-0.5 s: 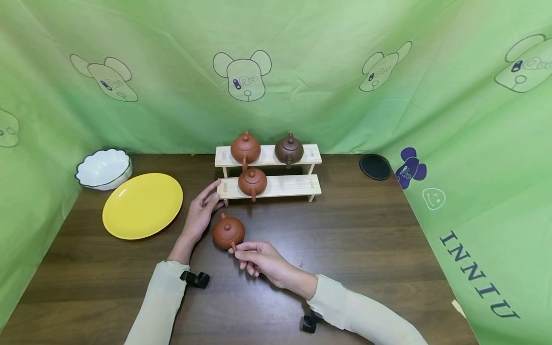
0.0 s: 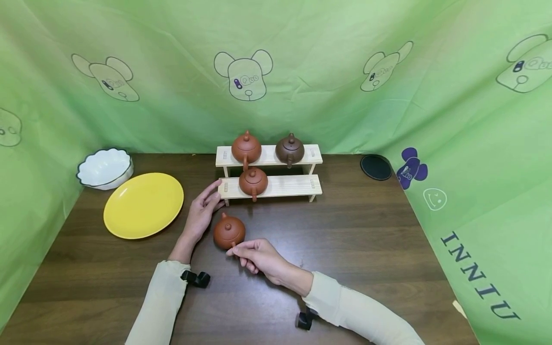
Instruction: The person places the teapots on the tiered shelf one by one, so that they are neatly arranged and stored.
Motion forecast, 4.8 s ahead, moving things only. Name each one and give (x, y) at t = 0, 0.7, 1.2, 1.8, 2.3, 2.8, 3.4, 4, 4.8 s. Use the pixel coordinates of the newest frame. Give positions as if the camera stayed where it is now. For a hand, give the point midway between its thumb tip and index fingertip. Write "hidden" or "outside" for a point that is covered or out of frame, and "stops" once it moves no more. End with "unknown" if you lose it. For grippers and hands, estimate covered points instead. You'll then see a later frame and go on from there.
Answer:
reddish-brown clay teapot: (229, 233) (230, 232) (235, 228) (243, 220) (257, 212) (274, 206) (289, 199) (293, 190) (291, 180)
right hand: (231, 255) (232, 253) (237, 249) (246, 243) (260, 235) (278, 229) (291, 218) (294, 207) (293, 194)

